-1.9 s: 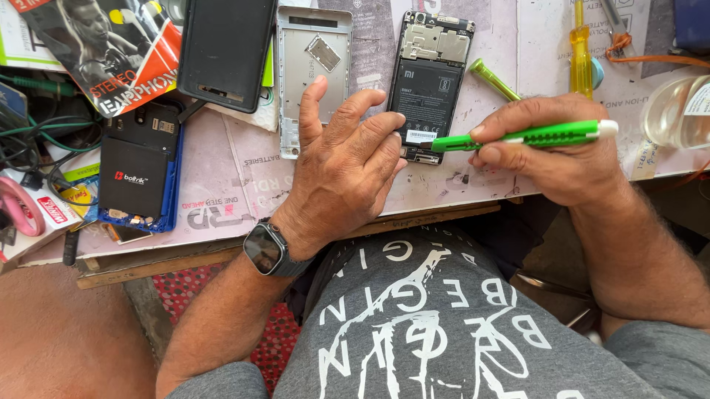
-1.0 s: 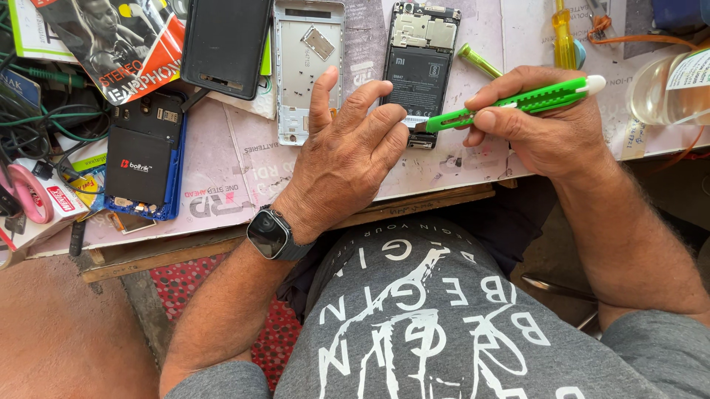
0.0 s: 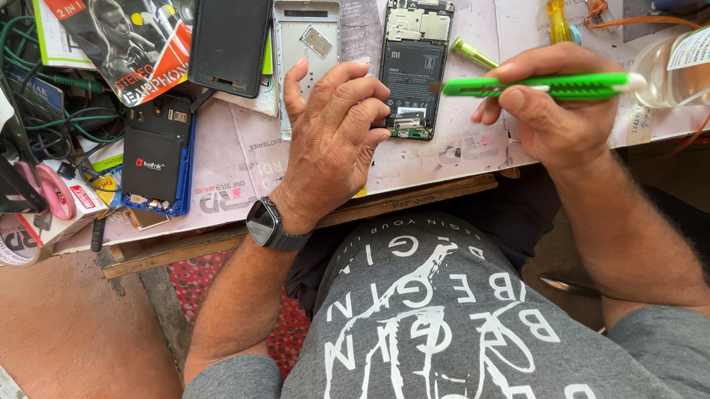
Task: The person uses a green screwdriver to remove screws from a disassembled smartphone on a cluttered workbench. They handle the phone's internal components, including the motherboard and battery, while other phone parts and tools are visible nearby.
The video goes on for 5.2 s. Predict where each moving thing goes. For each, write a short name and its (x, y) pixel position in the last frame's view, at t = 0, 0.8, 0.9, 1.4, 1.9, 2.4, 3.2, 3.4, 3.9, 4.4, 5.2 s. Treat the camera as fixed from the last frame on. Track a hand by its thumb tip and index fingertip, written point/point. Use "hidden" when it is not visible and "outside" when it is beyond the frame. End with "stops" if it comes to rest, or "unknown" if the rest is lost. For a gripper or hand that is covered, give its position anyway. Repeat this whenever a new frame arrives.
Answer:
green utility knife: (541, 86) (541, 72) stops
small black speaker module: (406, 123) (401, 135) (393, 131) (385, 136) (378, 151) stops
left hand: (389, 129)/(385, 115) (391, 139)/(385, 116) (391, 136)/(383, 112) (359, 144)/(353, 117) (359, 153)/(354, 131) (359, 155)/(355, 139) (360, 153)/(356, 137) (362, 154)/(356, 137) (364, 157)/(354, 138) (356, 150)/(353, 143) (358, 161)/(352, 143)
right hand: (514, 95)/(508, 74) (428, 132)/(426, 97) (416, 131)/(410, 109) (418, 144)/(422, 118) (412, 154)/(408, 154) (410, 146)/(408, 148) (410, 144)/(408, 146) (411, 143)/(408, 144) (410, 143)/(407, 144) (405, 149)/(403, 151) (405, 145)/(401, 144)

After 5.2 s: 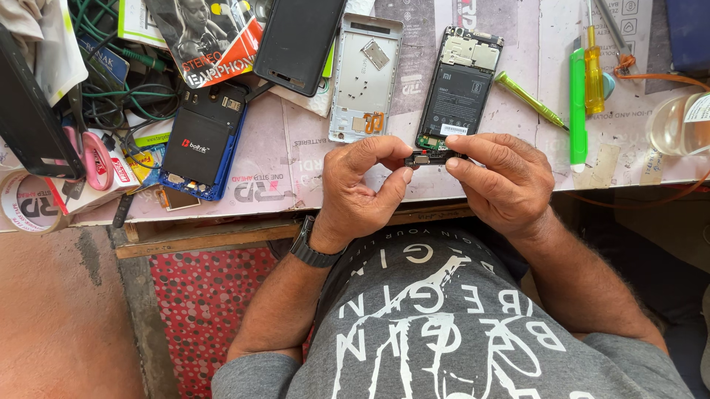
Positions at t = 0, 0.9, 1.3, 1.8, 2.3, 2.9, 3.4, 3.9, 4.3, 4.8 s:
left hand: (406, 169)/(407, 151) (424, 169)/(420, 149) stops
right hand: (449, 162)/(450, 158) (463, 152)/(470, 142) (441, 166)/(462, 143) (443, 164)/(460, 144) (445, 166)/(460, 145) (445, 164)/(463, 144) (448, 162)/(468, 135) stops

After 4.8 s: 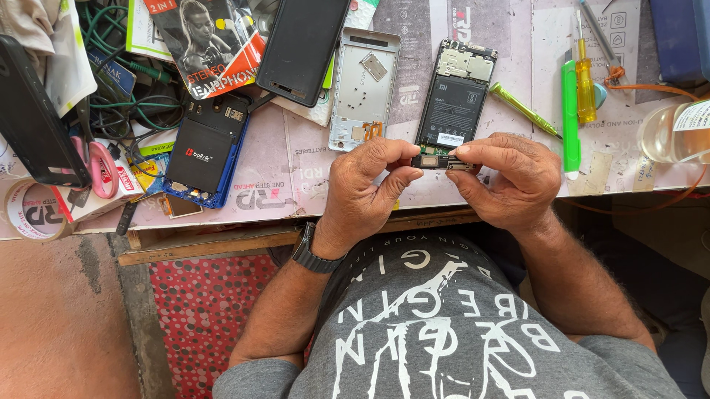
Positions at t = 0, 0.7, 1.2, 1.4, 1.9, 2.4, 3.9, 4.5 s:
small black speaker module: (443, 163) (441, 162) (441, 162) (440, 160) (439, 148) (400, 154) (369, 143) (369, 143)
lime green precision screwdriver: (527, 111) (527, 111) (527, 111) (527, 111) (527, 111) (527, 111) (523, 107) (564, 112)
left hand: (422, 174)/(416, 152) (421, 173)/(415, 152) (420, 172)/(414, 150) (419, 169)/(412, 149) (366, 157)/(338, 130) (308, 167)/(295, 135) (345, 153)/(333, 139) (352, 154)/(341, 141)
right hand: (446, 167)/(463, 147) (446, 167)/(463, 147) (447, 167)/(463, 146) (451, 169)/(467, 144) (451, 163)/(467, 152) (417, 164)/(424, 161) (530, 115)/(527, 93) (537, 119)/(547, 104)

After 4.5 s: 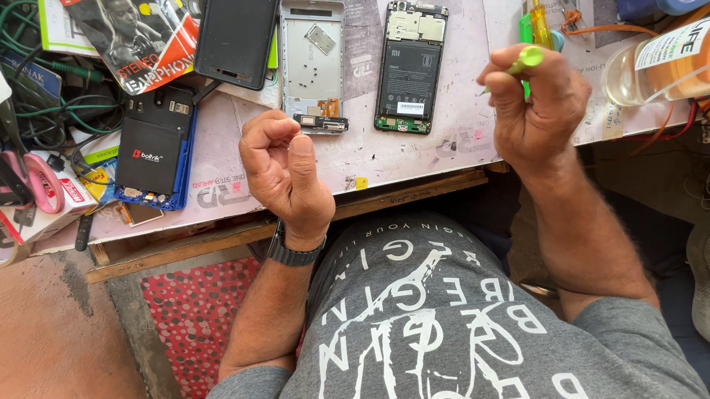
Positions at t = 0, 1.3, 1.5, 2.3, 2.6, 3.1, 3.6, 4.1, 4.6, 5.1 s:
lime green precision screwdriver: (516, 67) outside outside outside (509, 85) (483, 161) (508, 130) (503, 110) (469, 16) outside
left hand: (300, 138)/(287, 126) (390, 94)/outside (389, 98)/outside (391, 97)/outside (390, 101)/(400, 23) (391, 102)/(396, 45) (394, 100)/outside (392, 98)/outside (387, 100)/outside (389, 98)/outside
right hand: (490, 77)/(500, 60) outside outside (504, 8)/outside (486, 98)/(505, 73) (462, 162)/(483, 148) (474, 132)/(502, 113) (466, 115)/(495, 92) (439, 36)/outside (437, 23)/outside

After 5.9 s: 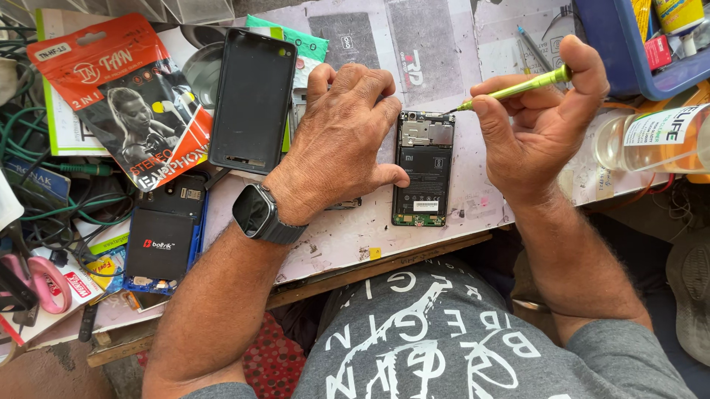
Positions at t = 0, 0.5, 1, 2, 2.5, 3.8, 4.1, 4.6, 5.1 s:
lime green precision screwdriver: (511, 91) (511, 95) (476, 116) (459, 120) (433, 137) (436, 133) (435, 136) (438, 137) (440, 132)
right hand: (481, 99)/(566, 52) (488, 103)/(561, 63) (455, 123)/(511, 75) (439, 129)/(489, 84) (435, 145)/(448, 118) (435, 150)/(443, 122) (439, 145)/(443, 120) (434, 152)/(443, 120) (439, 145)/(443, 121)

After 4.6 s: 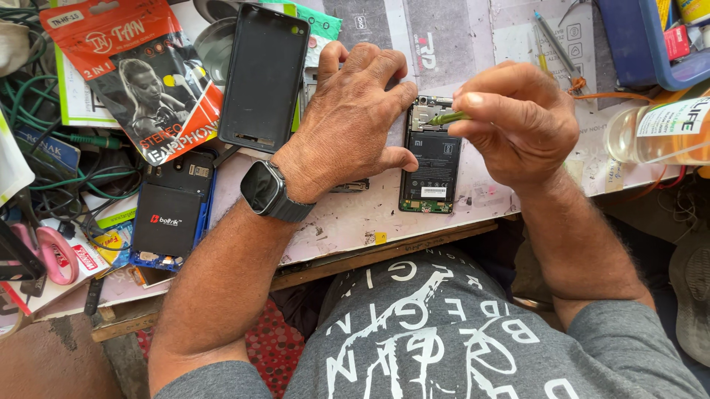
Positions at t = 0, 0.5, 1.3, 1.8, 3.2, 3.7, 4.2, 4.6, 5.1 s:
lime green precision screwdriver: (458, 116) (460, 112) (458, 114) (459, 114) (463, 100) (463, 104) (464, 101) (464, 101) (462, 95)
right hand: (452, 133)/(465, 99) (458, 126)/(464, 100) (458, 123)/(469, 95) (460, 125)/(468, 95) (456, 116)/(467, 84) (454, 117)/(467, 82) (463, 113)/(473, 78) (458, 115)/(474, 76) (466, 105)/(478, 68)

